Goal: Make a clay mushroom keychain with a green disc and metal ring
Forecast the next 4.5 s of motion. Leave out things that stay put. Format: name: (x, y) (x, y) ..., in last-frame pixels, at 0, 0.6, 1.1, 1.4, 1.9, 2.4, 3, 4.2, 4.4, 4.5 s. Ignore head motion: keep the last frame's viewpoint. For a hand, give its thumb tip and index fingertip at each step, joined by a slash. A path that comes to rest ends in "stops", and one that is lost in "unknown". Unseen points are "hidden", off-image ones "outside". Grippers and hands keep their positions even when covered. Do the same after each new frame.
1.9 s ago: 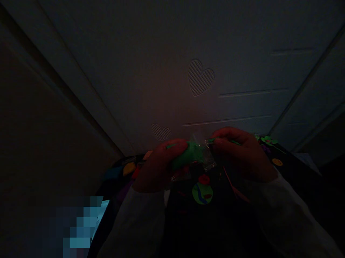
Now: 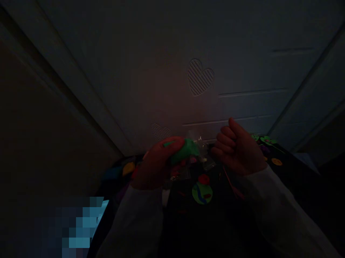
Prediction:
clear bag of green clay: hidden (188, 144) (189, 143) (189, 143) (190, 145) (189, 146) (191, 143) (192, 143) (196, 146) (197, 144)
small piece of green clay: hidden (228, 144) (233, 149) (228, 151) (230, 149) hidden hidden (236, 146) stops
right hand: (229, 118)/(235, 139) (207, 144)/(204, 140) (209, 148)/(200, 139) (205, 151)/(193, 141) (205, 148)/(197, 135) (203, 152)/(192, 137) (204, 149)/(204, 147) (212, 143)/(210, 142) stops

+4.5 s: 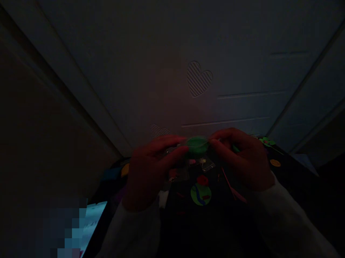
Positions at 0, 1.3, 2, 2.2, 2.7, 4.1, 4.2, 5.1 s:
clear bag of green clay: (197, 145) (197, 156) (196, 152) (196, 152) (197, 149) (195, 151) (196, 153) hidden
small piece of green clay: (236, 149) (230, 153) (228, 152) (228, 152) (227, 152) (225, 151) (224, 149) (221, 135)
left hand: (188, 148)/(186, 142) (189, 149)/(192, 147) (196, 150)/(198, 148) (196, 150)/(198, 148) (192, 148)/(194, 146) (193, 149)/(196, 148) (195, 150)/(198, 149) (137, 145)/(133, 143)
right hand: (212, 143)/(209, 142) (205, 151)/(202, 150) (204, 152)/(201, 149) (204, 151)/(200, 147) (207, 148)/(205, 145) (203, 152)/(199, 144) (203, 152)/(198, 149) (219, 125)/(211, 126)

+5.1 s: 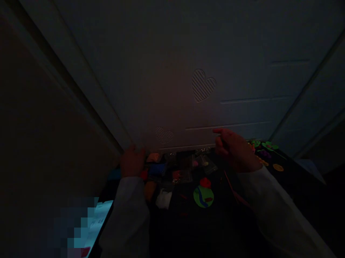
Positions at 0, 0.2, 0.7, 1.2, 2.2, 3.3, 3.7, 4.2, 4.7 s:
small piece of green clay: (223, 139) (223, 137) (222, 137) (220, 138) (202, 145) (204, 146) (199, 144) (198, 149) (209, 153)
left hand: (143, 147)/(139, 145) (149, 142)/(146, 140) (162, 136)/(162, 136) (174, 139)/(174, 137) (205, 147)/(201, 144) (198, 147)/(201, 141) (195, 143)/(196, 139) (199, 145)/(201, 136) (207, 149)/(203, 141)
right hand: (221, 130)/(214, 130) (224, 128)/(212, 128) (227, 130)/(224, 140) (224, 132)/(222, 123) (207, 148)/(207, 145) (213, 143)/(211, 142) (207, 150)/(202, 144) (225, 145)/(216, 136) (226, 144)/(216, 137)

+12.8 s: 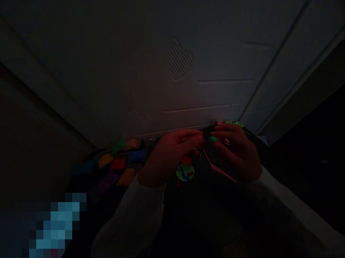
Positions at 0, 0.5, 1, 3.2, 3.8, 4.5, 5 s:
small piece of green clay: (213, 139) (206, 138) (183, 123) (159, 118) (202, 178) (199, 194) hidden
thin pink sculpting tool: (208, 159) (208, 159) (207, 153) hidden (211, 159) (214, 167) (214, 167)
left hand: (204, 135)/(206, 134) (204, 136)/(206, 138) (181, 125)/(182, 120) (157, 112)/(156, 111) (201, 181)/(204, 165) (173, 170)/(172, 164) (160, 164)/(158, 159)
right hand: (214, 145)/(211, 135) (207, 146)/(203, 134) (209, 158)/(209, 155) unknown

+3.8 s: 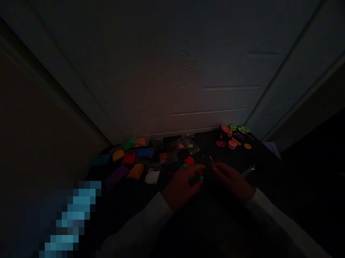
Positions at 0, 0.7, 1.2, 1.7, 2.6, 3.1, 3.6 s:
small piece of green clay: (201, 178) (199, 193) hidden hidden hidden hidden hidden
thin pink sculpting tool: (212, 161) (215, 169) (215, 169) (215, 169) (215, 169) hidden hidden
left hand: (200, 181)/(204, 166) (176, 169)/(175, 163) (165, 162)/(163, 158) (162, 166)/(159, 159) (150, 182)/(146, 176) (146, 194)/(143, 178) (145, 195)/(147, 181)
right hand: (211, 173)/(210, 170) (203, 200)/(200, 190) (197, 198)/(195, 190) (206, 201)/(202, 188) (186, 217)/(173, 196) (190, 219)/(177, 204) unknown

